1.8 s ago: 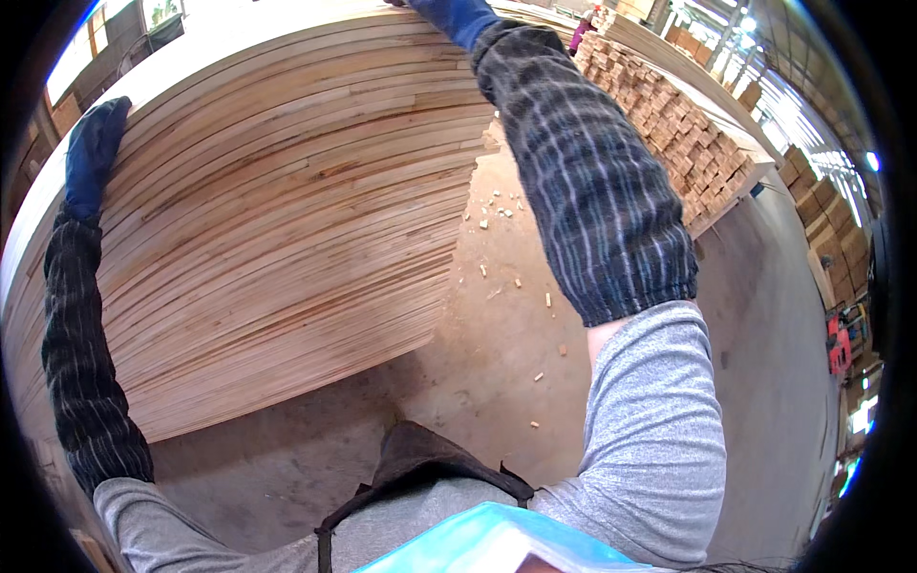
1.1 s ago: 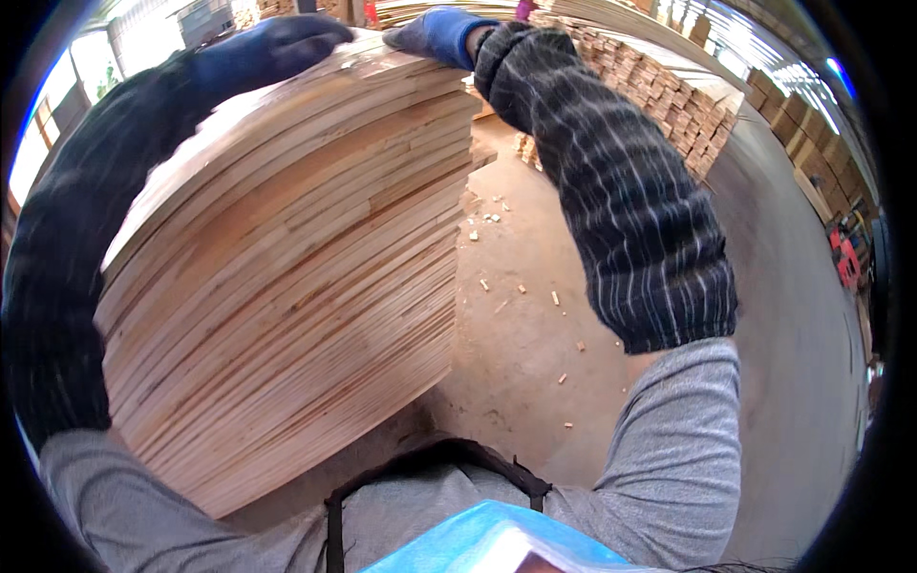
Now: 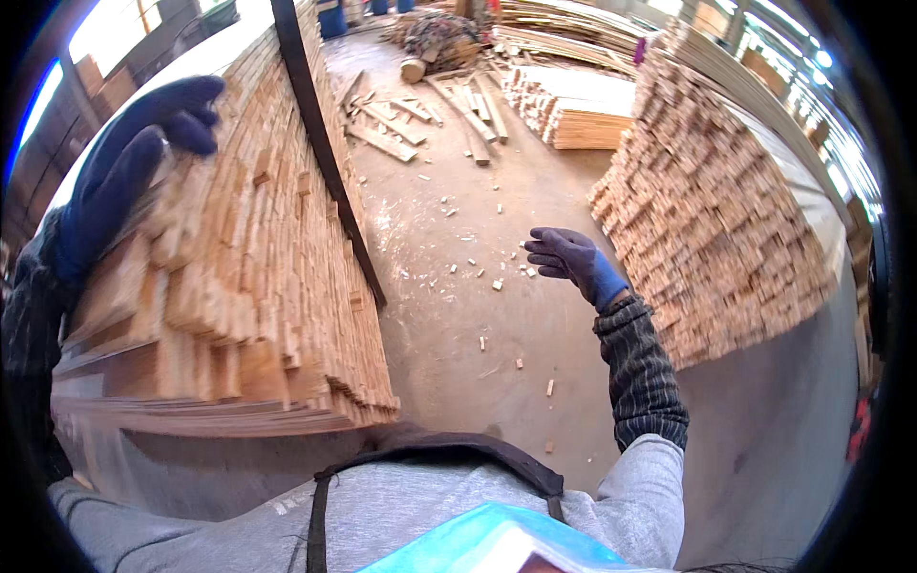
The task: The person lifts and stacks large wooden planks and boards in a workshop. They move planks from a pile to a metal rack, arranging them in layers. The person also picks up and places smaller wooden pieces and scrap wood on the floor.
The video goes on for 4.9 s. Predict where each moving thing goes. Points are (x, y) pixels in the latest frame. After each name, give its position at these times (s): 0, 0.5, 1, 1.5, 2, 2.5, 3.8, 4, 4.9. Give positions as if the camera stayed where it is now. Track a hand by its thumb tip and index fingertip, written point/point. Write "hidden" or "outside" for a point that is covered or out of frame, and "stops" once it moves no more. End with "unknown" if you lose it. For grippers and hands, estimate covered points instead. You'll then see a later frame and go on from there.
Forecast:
left hand: (155, 148)/(196, 119) (133, 153)/(123, 143) (86, 206)/(73, 213) (118, 206)/(88, 236) (156, 119)/(142, 131) (149, 84)/(130, 129) (425, 438)/(412, 440) (365, 485)/(351, 483) outside
right hand: (547, 227)/(532, 232) (390, 95)/(375, 106) outside (260, 6)/(258, 4) (227, 32)/(224, 29) (220, 43)/(214, 41) (207, 49)/(193, 62) (212, 49)/(205, 59) (54, 251)/(103, 179)

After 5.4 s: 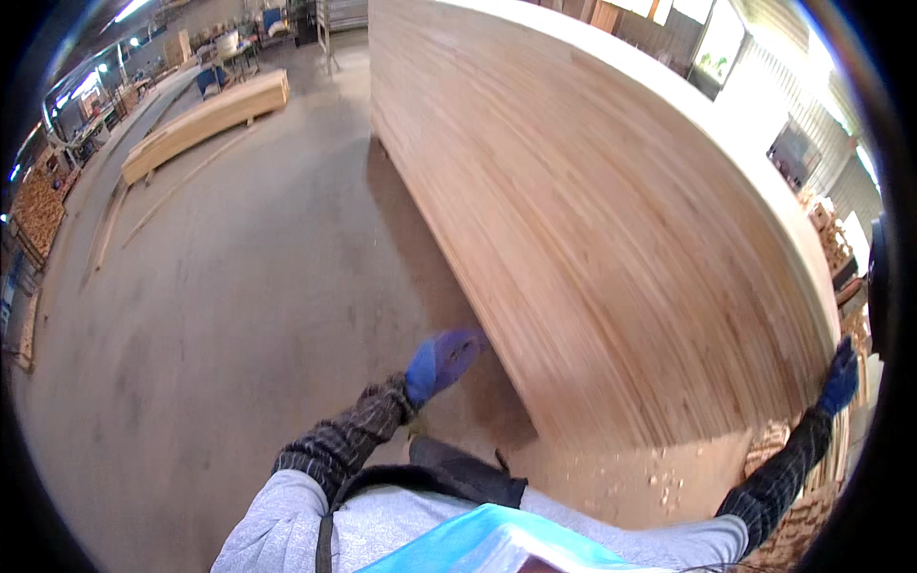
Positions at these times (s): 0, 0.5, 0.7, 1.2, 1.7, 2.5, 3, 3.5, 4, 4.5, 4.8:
left hand: (470, 350)/(473, 339) (265, 331)/(256, 326) (253, 306)/(248, 303) (280, 193)/(281, 195) (255, 199)/(257, 204) (275, 128)/(276, 132) (271, 95)/(271, 96) (284, 87)/(284, 89) (269, 76)/(270, 75) (278, 66)/(277, 68) (271, 68)/(271, 69)
right hand: (845, 354)/(851, 340) (518, 142)/(524, 135) (413, 211)/(415, 204) (401, 216)/(403, 218) (325, 123)/(324, 127) (335, 89)/(337, 89) (335, 87)/(337, 88) (330, 65)/(330, 66) (321, 62)/(321, 63) (309, 52)/(310, 54) (301, 47)/(300, 48)

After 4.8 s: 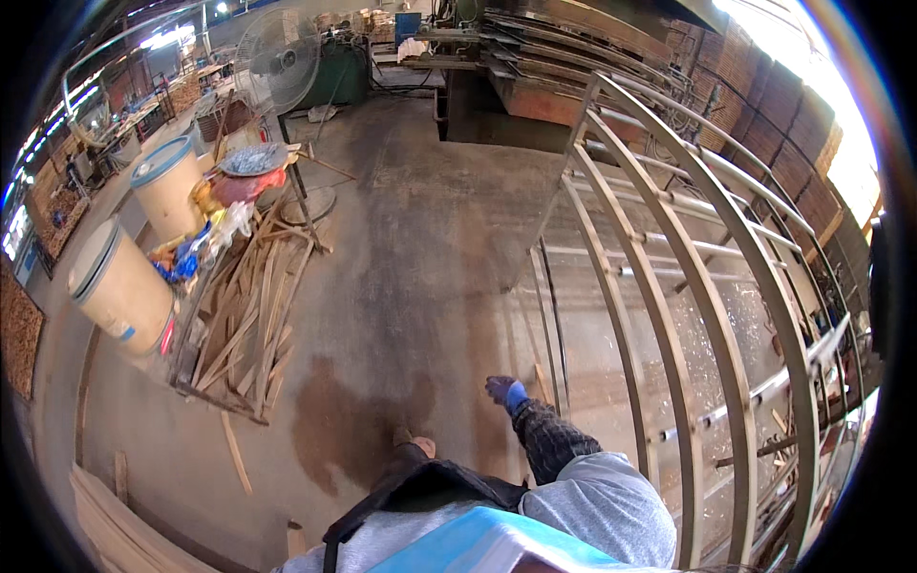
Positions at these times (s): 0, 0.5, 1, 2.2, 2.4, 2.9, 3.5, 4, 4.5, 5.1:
large pale wooden panel: hidden hidden (558, 34) (558, 34) (558, 34) (558, 34) (558, 34) (558, 34) (558, 34) (624, 73)
left hand: (349, 523)/(348, 528) (348, 305)/(351, 307) (384, 267)/(384, 271) (449, 163)/(451, 166) (453, 162)/(457, 169) (454, 149)/(456, 151) (451, 147)/(453, 151) (455, 158)/(452, 159) (452, 150)/(451, 157) (459, 150)/(458, 156)
right hand: (486, 386)/(483, 390) (516, 397)/(517, 400) (530, 237)/(528, 243) (537, 233)/(535, 237) (567, 209)/(562, 208) (549, 190)/(560, 201) (555, 155)/(565, 165) (572, 110)/(582, 116) (584, 69)/(598, 72) (606, 68)/(619, 71)

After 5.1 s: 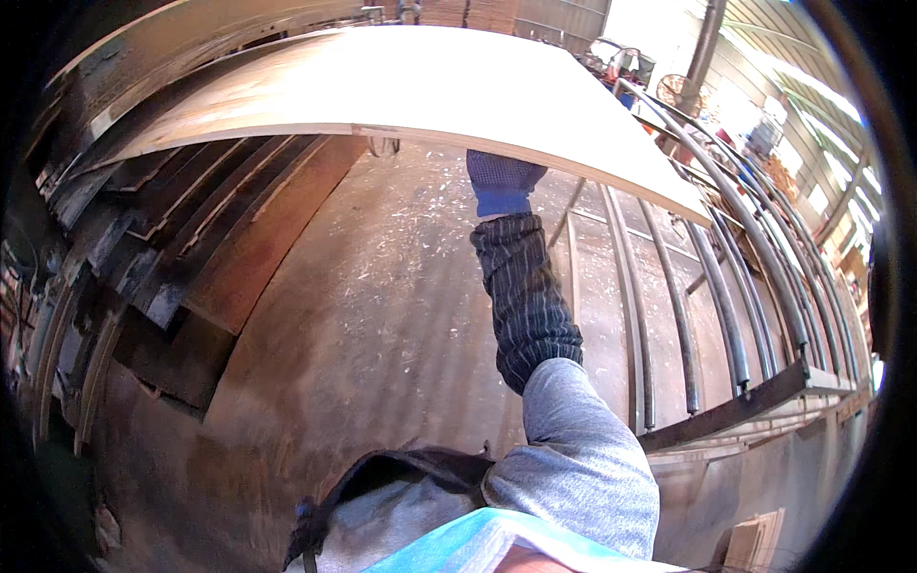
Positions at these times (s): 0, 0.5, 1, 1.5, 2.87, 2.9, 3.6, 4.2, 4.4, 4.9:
large pale wooden panel: (437, 86) (525, 94) (503, 85) (315, 77) (377, 80) (382, 80) (546, 86) (605, 109) (649, 138) (747, 192)
left hand: (307, 485)/(313, 486) (331, 483)/(336, 484) (341, 465)/(345, 465) (293, 496)/(292, 494) (214, 337)/(193, 319) (213, 304)/(182, 286) (577, 299)/(598, 234) (367, 448)/(353, 429) (355, 469)/(340, 455) (368, 465)/(364, 458)
right hand: (489, 128)/(508, 110) (640, 148)/(646, 144) (764, 252)/(777, 247) (326, 99)/(345, 23) (527, 150)/(509, 101) (546, 160)/(529, 109) (767, 268)/(774, 230) (489, 172)/(485, 105) (446, 145)/(432, 95) (657, 187)/(659, 155)

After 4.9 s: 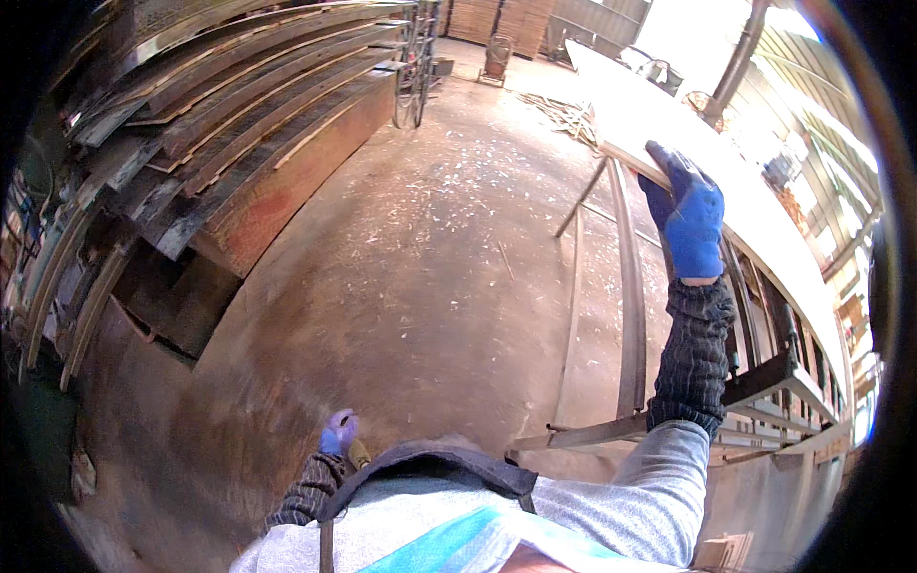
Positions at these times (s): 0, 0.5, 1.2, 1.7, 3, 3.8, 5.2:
large pale wooden panel: (738, 193) (734, 184) (741, 182) (641, 92) stops
left hand: (355, 420)/(352, 413) (398, 406)/(394, 400) (397, 394)/(391, 385) (348, 421)/(339, 410) (279, 435)/(284, 436) (275, 445)/(281, 441) (270, 427)/(275, 426)
right hand: (653, 172)/(656, 145) (730, 233)/(736, 207) (711, 189)/(718, 174) (650, 188)/(674, 164) (449, 354)/(452, 360) (448, 368)/(451, 373) (439, 375)/(441, 377)

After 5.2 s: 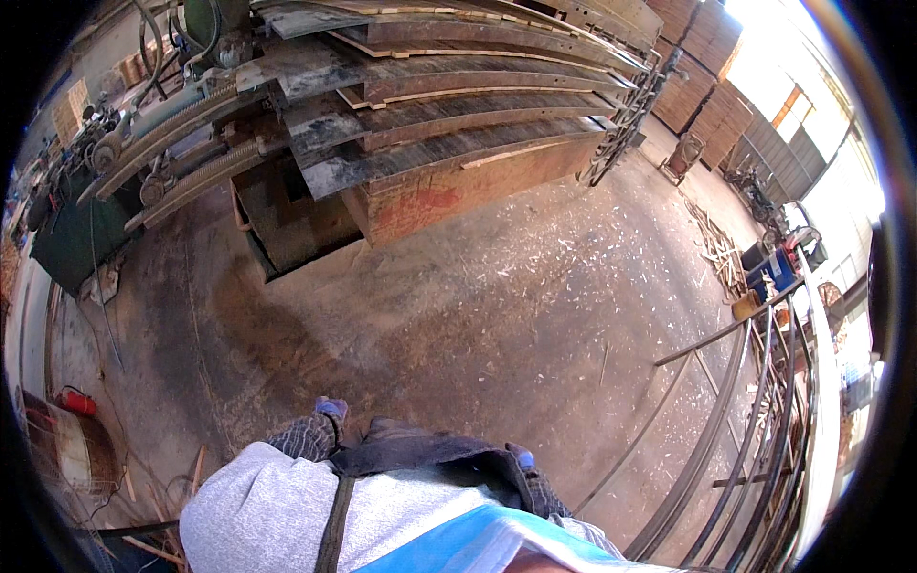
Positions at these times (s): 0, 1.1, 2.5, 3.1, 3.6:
left hand: (320, 391)/(326, 394) (319, 392)/(322, 397) (338, 397)/(337, 399) stops

